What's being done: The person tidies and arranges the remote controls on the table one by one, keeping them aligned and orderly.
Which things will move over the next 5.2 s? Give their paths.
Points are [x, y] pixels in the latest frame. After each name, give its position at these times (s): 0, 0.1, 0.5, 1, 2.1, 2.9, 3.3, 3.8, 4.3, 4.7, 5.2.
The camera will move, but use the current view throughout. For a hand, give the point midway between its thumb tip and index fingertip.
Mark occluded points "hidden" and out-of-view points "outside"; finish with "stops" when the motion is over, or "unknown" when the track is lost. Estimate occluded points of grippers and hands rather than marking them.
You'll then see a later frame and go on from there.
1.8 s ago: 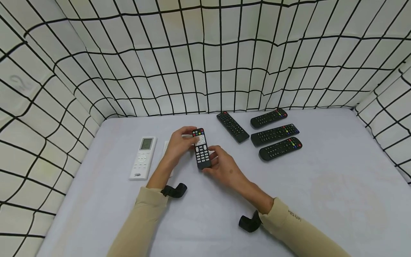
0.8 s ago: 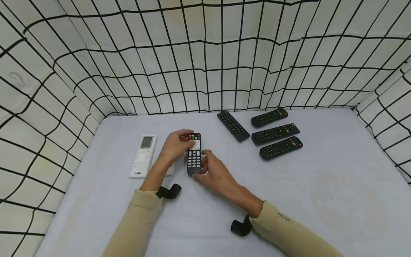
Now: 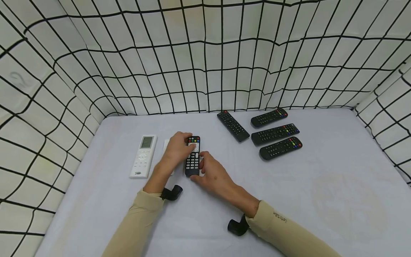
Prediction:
left hand: [185, 139] [185, 139] [186, 139] [186, 138] [204, 134] [214, 135] [214, 134] [214, 133] [207, 127] stops
right hand: [188, 165] [188, 165] [188, 165] [188, 165] [214, 144] [228, 139] [231, 140] [232, 139] [235, 138] stops

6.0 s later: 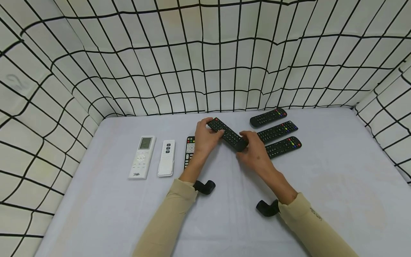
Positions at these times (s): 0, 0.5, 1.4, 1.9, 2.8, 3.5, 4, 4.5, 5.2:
rectangular black remote with red button: [227, 134] [229, 137] [229, 143] [229, 147] [224, 154] [220, 155] stops
left hand: [210, 125] [211, 126] [213, 130] [214, 132] [211, 138] [207, 139] stops
right hand: [231, 143] [231, 149] [228, 156] [226, 159] [220, 164] [215, 166] [213, 166] stops

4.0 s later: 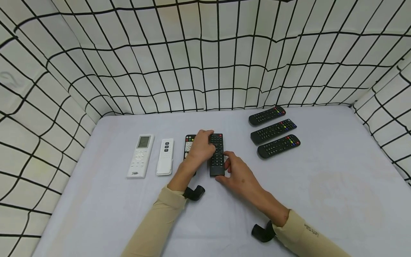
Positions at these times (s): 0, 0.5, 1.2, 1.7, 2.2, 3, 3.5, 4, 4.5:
left hand: [204, 138] [204, 138] [204, 138] [204, 137] [210, 133] [235, 139] [241, 144] [247, 149] [250, 152]
right hand: [212, 165] [211, 165] [211, 165] [211, 165] [218, 162] [251, 147] [269, 141] [285, 137] [288, 137]

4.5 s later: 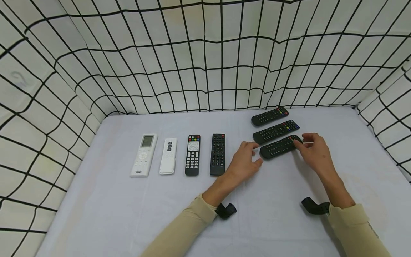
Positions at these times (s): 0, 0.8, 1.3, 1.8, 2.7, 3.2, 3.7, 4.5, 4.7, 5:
rounded black remote with colored buttons: [281, 147] [280, 148] [280, 149] [278, 150] [270, 150] [264, 152] [260, 153] [254, 154] [252, 155] [250, 154]
long black remote with blue button: [276, 132] [276, 132] [276, 132] [276, 132] [276, 132] [276, 132] [284, 125] [282, 127] stops
left hand: [252, 152] [256, 153] [256, 154] [256, 159] [253, 164] [251, 163] [247, 165] [243, 166] [242, 166] [239, 165]
right hand: [290, 138] [289, 140] [289, 140] [285, 138] [273, 133] [266, 131] [261, 133] [252, 134] [250, 135] [247, 134]

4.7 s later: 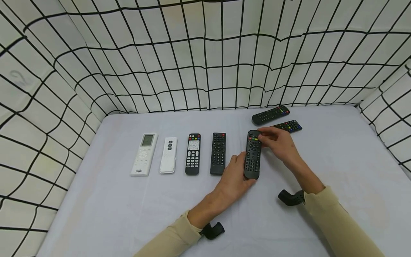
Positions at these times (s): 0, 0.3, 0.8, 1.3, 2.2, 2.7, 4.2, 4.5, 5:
rounded black remote with colored buttons: [253, 154] [250, 153] [247, 152] [245, 153] [246, 153] [245, 150] stops
left hand: [242, 166] [240, 164] [237, 162] [236, 162] [238, 161] [247, 156] [259, 143] [258, 141] [260, 138]
right hand: [250, 134] [247, 133] [243, 134] [239, 135] [243, 139] [259, 134] [284, 127] [286, 125] [288, 125]

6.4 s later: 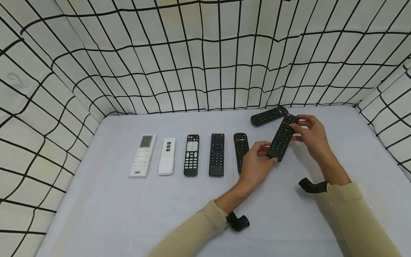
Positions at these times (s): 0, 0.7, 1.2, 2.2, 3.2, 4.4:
long black remote with blue button: [283, 137] [277, 145] [275, 150] [272, 155] stops
left hand: [266, 151] [266, 156] [265, 160] [262, 165] [262, 168] [256, 142]
right hand: [286, 120] [274, 123] [267, 128] [262, 134] [262, 135] [270, 128]

